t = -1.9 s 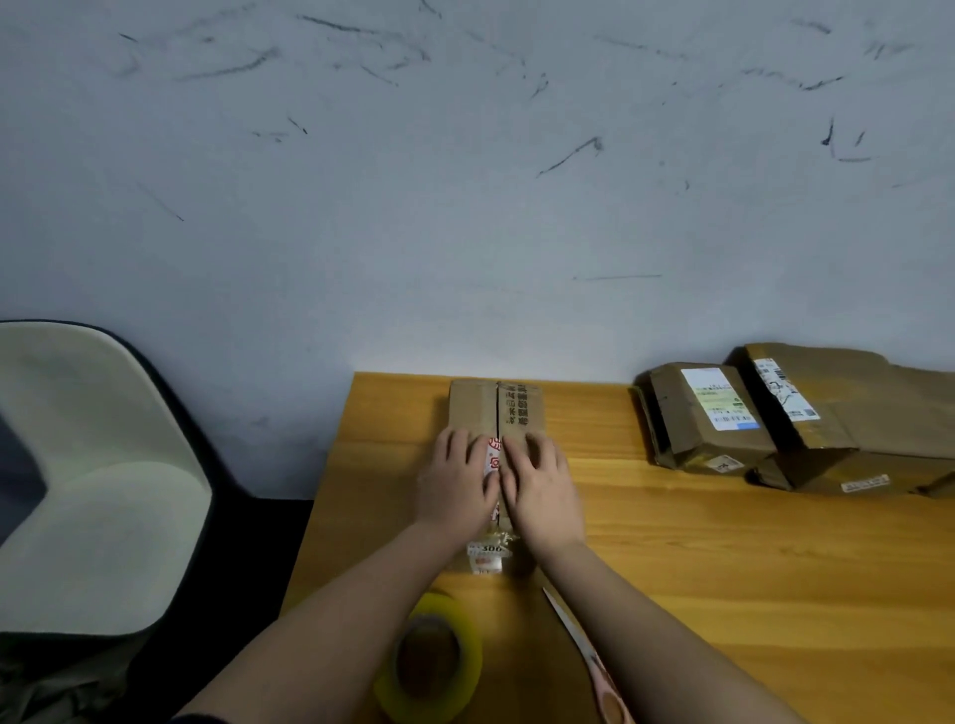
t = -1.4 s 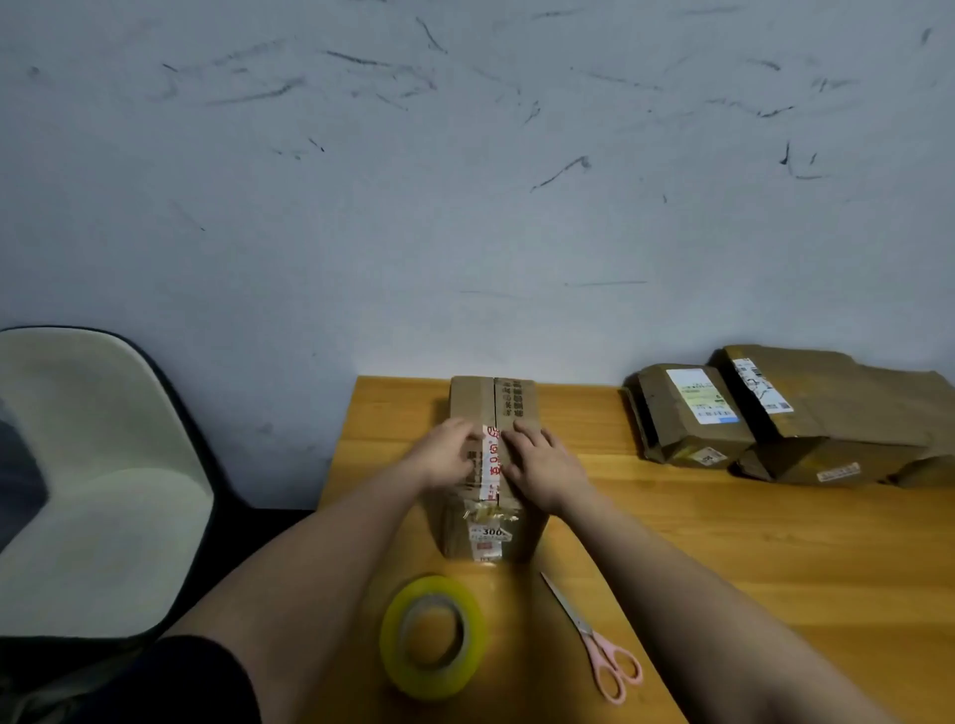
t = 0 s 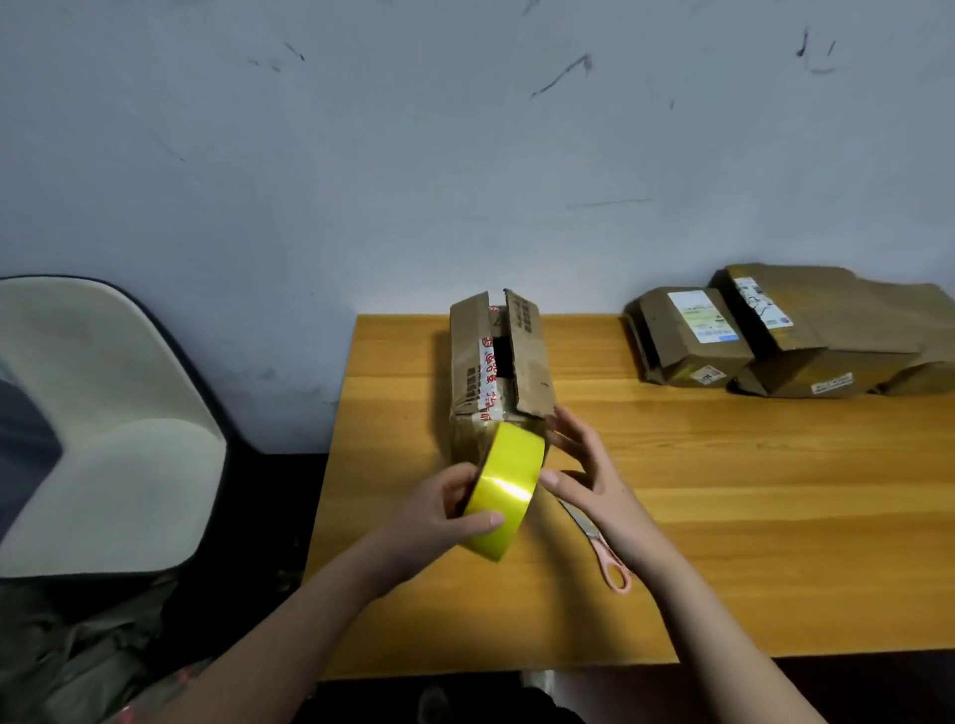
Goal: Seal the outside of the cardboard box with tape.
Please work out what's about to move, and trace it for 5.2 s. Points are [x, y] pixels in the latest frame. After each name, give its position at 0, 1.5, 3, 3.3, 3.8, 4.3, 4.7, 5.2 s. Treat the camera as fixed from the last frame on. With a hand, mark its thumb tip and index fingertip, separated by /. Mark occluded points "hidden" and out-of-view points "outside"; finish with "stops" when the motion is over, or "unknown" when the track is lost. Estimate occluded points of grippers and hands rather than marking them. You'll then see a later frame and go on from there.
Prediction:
yellow tape roll: [503, 490] [525, 390] [501, 382] [509, 378] [491, 371] [477, 361] stops
left hand: [505, 520]/[503, 489] [540, 436]/[526, 394] [509, 318]/[513, 344] [513, 309]/[513, 340] [473, 310]/[496, 341] [471, 292]/[478, 327] [465, 301]/[472, 337] [456, 291]/[474, 334]
right hand: [540, 475]/[550, 404] [556, 319]/[563, 327] [507, 258]/[515, 256] [507, 300]/[514, 300] [513, 299]/[517, 302] [514, 295]/[521, 298] [498, 289]/[505, 292] [484, 289]/[493, 291]

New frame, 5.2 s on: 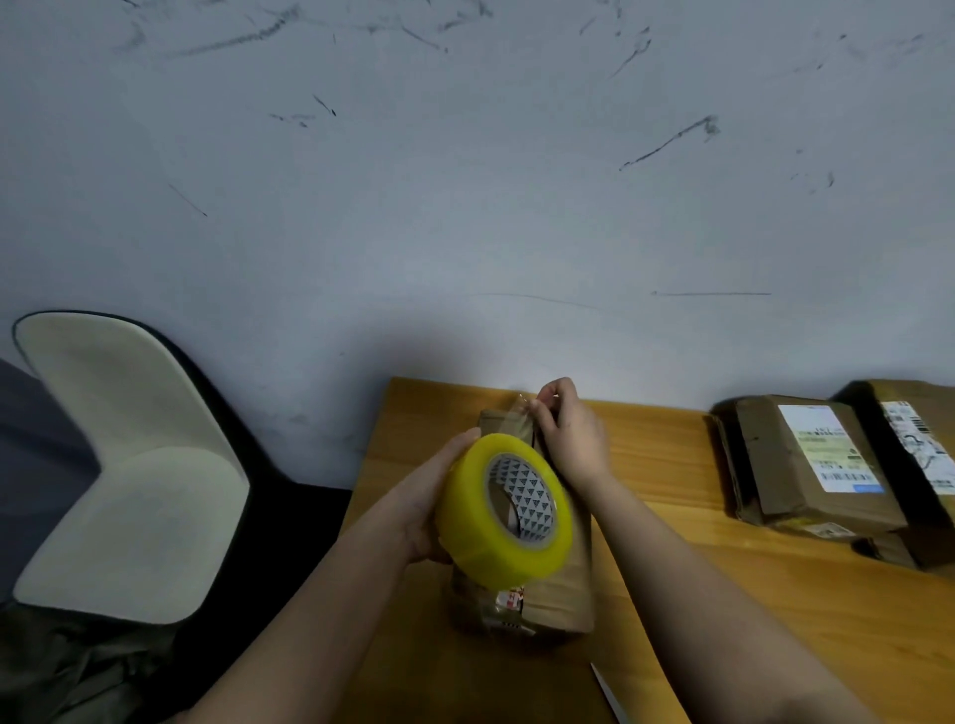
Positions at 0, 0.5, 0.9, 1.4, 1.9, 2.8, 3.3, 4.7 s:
small cardboard box with red-lettered tape: [525, 530] [525, 530] [525, 530] [525, 530] [525, 530] [525, 530] [525, 530] [516, 548]
yellow tape roll: [504, 511] [517, 505] [498, 505] [485, 554] [532, 566] [530, 545] [527, 545] [545, 554]
left hand: [489, 429]/[509, 474] [513, 486]/[509, 466] [468, 445]/[497, 459] [496, 491]/[492, 496] [564, 523]/[547, 530] [550, 514]/[543, 512] [549, 511]/[542, 512] [561, 507]/[533, 520]
right hand: [532, 399]/[543, 400] [533, 394]/[543, 396] [530, 403]/[541, 404] [518, 409]/[528, 411] [521, 418]/[531, 417] [527, 380]/[535, 377] [522, 413]/[531, 412] [457, 624]/[554, 583]

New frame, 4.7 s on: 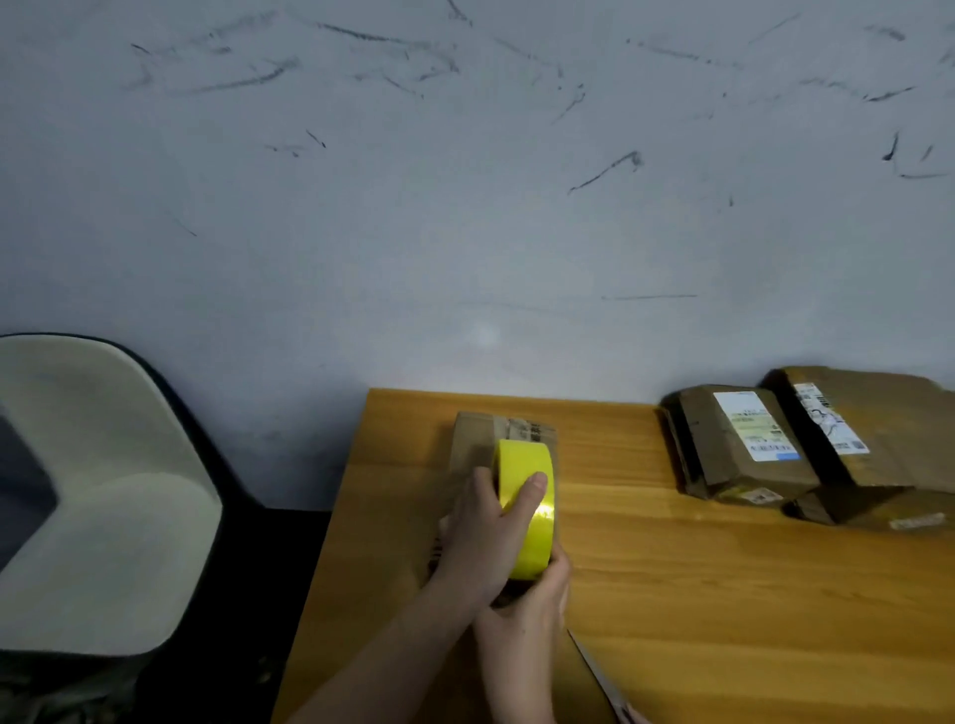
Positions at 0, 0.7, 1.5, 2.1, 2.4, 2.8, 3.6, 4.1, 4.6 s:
small cardboard box with red-lettered tape: [500, 500] [448, 546] [471, 566] [474, 561] [472, 562] [477, 556] stops
yellow tape roll: [524, 508] [514, 501] [539, 514] [544, 510] [540, 506] [586, 516] stops
left hand: [535, 464]/[512, 483] [482, 570]/[417, 506] [407, 549]/[474, 439] [421, 560]/[456, 447] [421, 562]/[459, 450] [425, 562]/[459, 450] [478, 583]/[479, 452] [492, 592]/[490, 456] [491, 583]/[495, 459]
right hand: [451, 578]/[532, 534] [516, 557]/[535, 511] [560, 572]/[563, 507] [578, 548]/[573, 499] [571, 540]/[567, 492] [609, 551]/[605, 499] [596, 544]/[597, 494] [593, 543]/[596, 494] [595, 551]/[594, 492]

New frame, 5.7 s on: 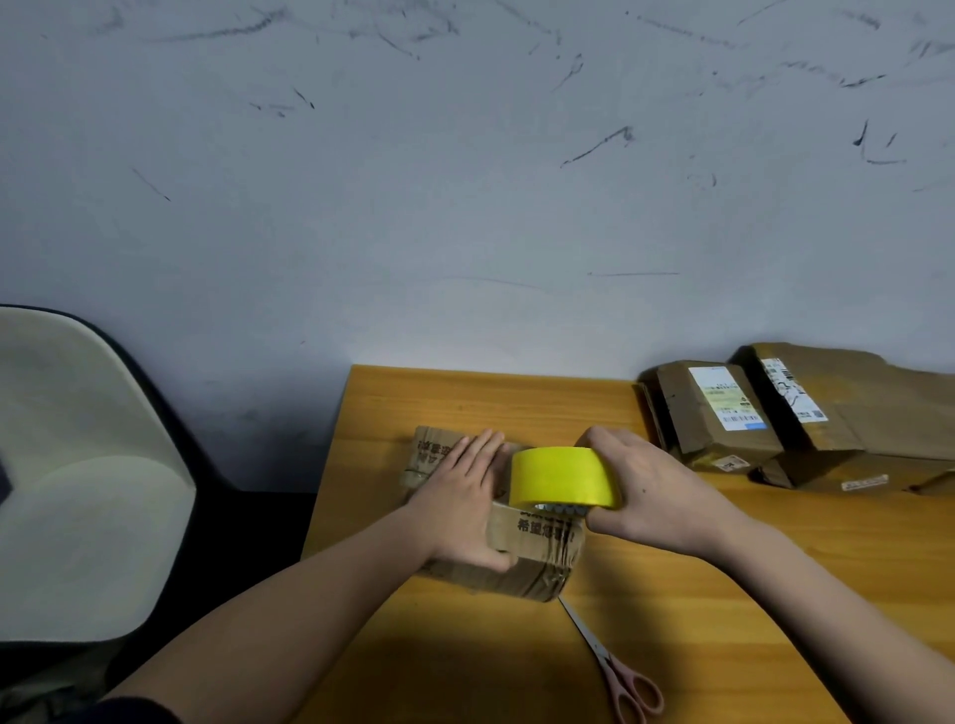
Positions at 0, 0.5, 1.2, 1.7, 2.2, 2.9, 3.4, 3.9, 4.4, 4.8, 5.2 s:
small cardboard box with red-lettered tape: [492, 515] [489, 515] [493, 511] [491, 514] [489, 513] [489, 512] [493, 519] [484, 478] [473, 464] stops
yellow tape roll: [566, 481] [574, 479] [653, 517] [646, 523] [654, 489] [659, 525] [637, 527] [611, 534] [549, 569] [517, 581] [515, 584]
left hand: [523, 559]/[504, 441] [531, 559]/[510, 453] [532, 559]/[547, 449] [549, 570]/[539, 460] [550, 568]/[538, 443] [550, 568]/[549, 459] [588, 579]/[574, 474] [520, 543]/[556, 481] [529, 507]/[525, 451] [510, 485]/[514, 441] [516, 516]/[515, 438]
right hand: [574, 510]/[572, 455] [570, 508]/[558, 435] [635, 543]/[624, 469] [636, 549]/[620, 477] [642, 516]/[619, 446] [646, 547]/[632, 480] [620, 547]/[615, 482] [594, 552]/[596, 489] [521, 572]/[555, 535] [498, 578]/[533, 542] [493, 583]/[530, 544]

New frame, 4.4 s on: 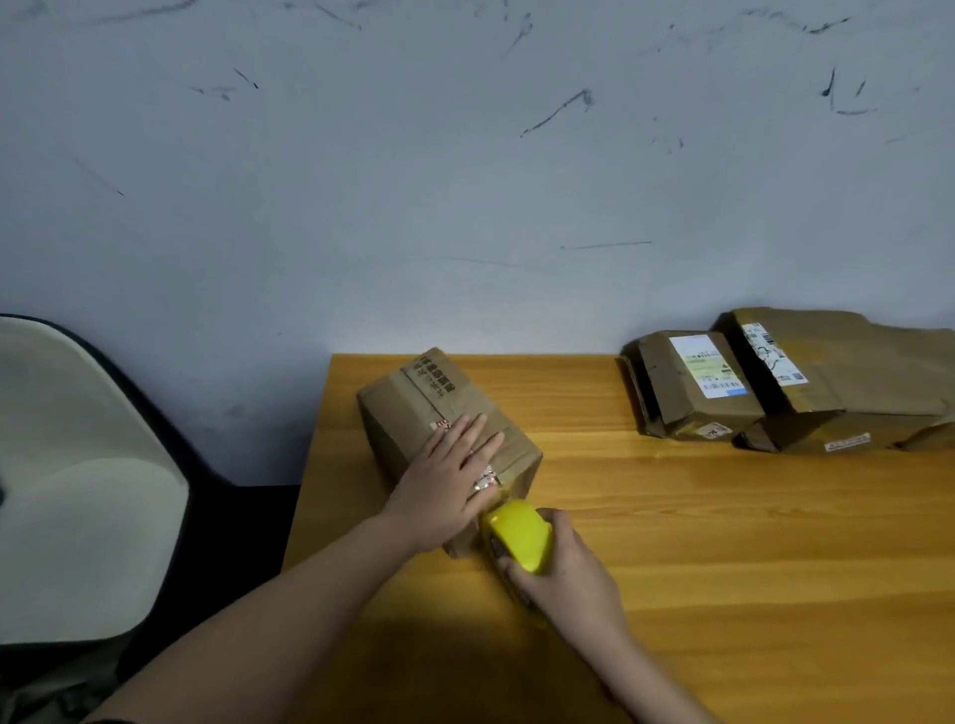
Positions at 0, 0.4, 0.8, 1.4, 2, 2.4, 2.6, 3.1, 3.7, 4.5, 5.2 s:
yellow tape roll: [521, 543] [489, 557] [485, 560] [482, 563] [470, 555] [477, 586] [481, 597] [481, 577] [482, 580] stops
pink-handled scissors: [599, 635] [599, 635] [599, 635] [599, 635] [599, 635] [599, 635] [584, 616] [606, 632] [596, 557] [542, 528] [542, 529]
left hand: [502, 484]/[499, 430] [481, 463]/[488, 420] [490, 494]/[490, 417] [488, 505]/[491, 419] [484, 506]/[502, 425] [492, 501]/[505, 423] [478, 517]/[460, 479] [475, 538]/[470, 557] [476, 563]/[465, 569] [472, 564]/[472, 567] [472, 577]/[467, 574]
right hand: [496, 549]/[531, 510] [471, 555]/[509, 519] [467, 560]/[506, 521] [461, 554]/[504, 530] [444, 549]/[495, 516] [479, 565]/[509, 537] [592, 622]/[603, 597] [608, 644]/[629, 609] [614, 600]/[620, 562] [554, 561]/[570, 525] [555, 551]/[571, 531]

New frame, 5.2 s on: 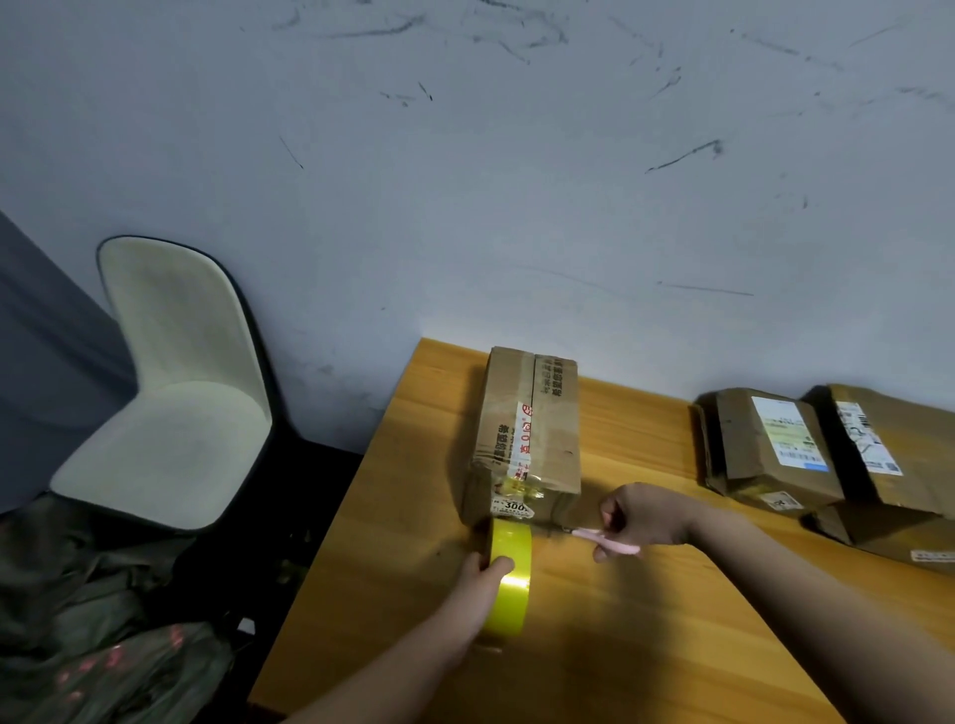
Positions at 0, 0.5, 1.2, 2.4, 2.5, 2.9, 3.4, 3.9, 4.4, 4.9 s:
small cardboard box with red-lettered tape: [524, 437] [524, 437] [525, 437] [528, 438] [527, 440] [524, 447] [496, 468] [514, 465] stops
yellow tape roll: [507, 578] [464, 578] [455, 614] stops
pink-handled scissors: [582, 534] [580, 610] stops
left hand: [508, 557]/[501, 557] [501, 617]/[488, 566] [514, 486]/[500, 421] [527, 498]/[526, 423] [521, 479]/[525, 422] [539, 397]/[551, 366] [540, 378]/[529, 381] [506, 379]/[492, 381] [501, 380]/[482, 390] [477, 386]/[464, 392]
right hand: [591, 557]/[611, 543] [594, 627]/[609, 620] [517, 473]/[527, 426] [511, 502]/[526, 441] [518, 493]/[525, 432] [521, 422]/[549, 388] [513, 449]/[511, 404] [520, 394]/[525, 398] [585, 423]/[607, 436] [608, 425]/[621, 442]

